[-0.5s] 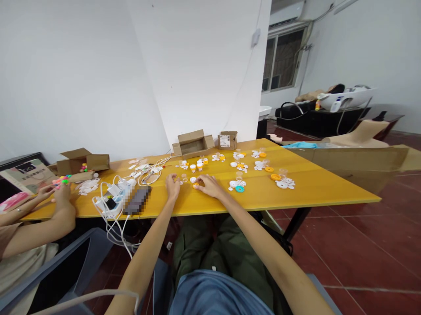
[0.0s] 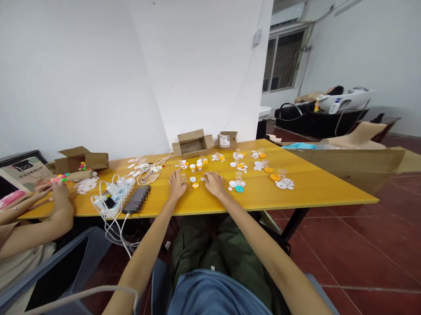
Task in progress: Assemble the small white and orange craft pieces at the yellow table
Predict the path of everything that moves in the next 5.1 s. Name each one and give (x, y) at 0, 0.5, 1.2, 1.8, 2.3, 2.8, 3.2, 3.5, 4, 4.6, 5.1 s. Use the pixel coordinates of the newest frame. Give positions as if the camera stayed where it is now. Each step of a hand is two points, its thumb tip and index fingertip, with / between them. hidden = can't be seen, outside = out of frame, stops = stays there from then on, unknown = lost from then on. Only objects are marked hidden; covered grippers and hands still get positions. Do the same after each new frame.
white round plastic piece: (193, 179) (193, 180) (191, 178) (190, 176) (191, 177) (192, 178) (192, 177) (193, 178) (201, 173) stops
left hand: (182, 184)/(183, 170) (187, 184)/(192, 183) (189, 181)/(192, 181) (190, 178)/(191, 175) (192, 179)/(194, 176) (195, 181)/(195, 175) (193, 179)/(194, 174) (192, 179)/(194, 173) (198, 186)/(197, 180) stops
right hand: (206, 180)/(201, 179) (201, 182)/(197, 182) (206, 179)/(202, 177) (204, 178)/(201, 180) (199, 175)/(195, 176) (193, 180)/(191, 181) (193, 180)/(192, 182) (193, 182)/(194, 183) (199, 175)/(201, 177) stops

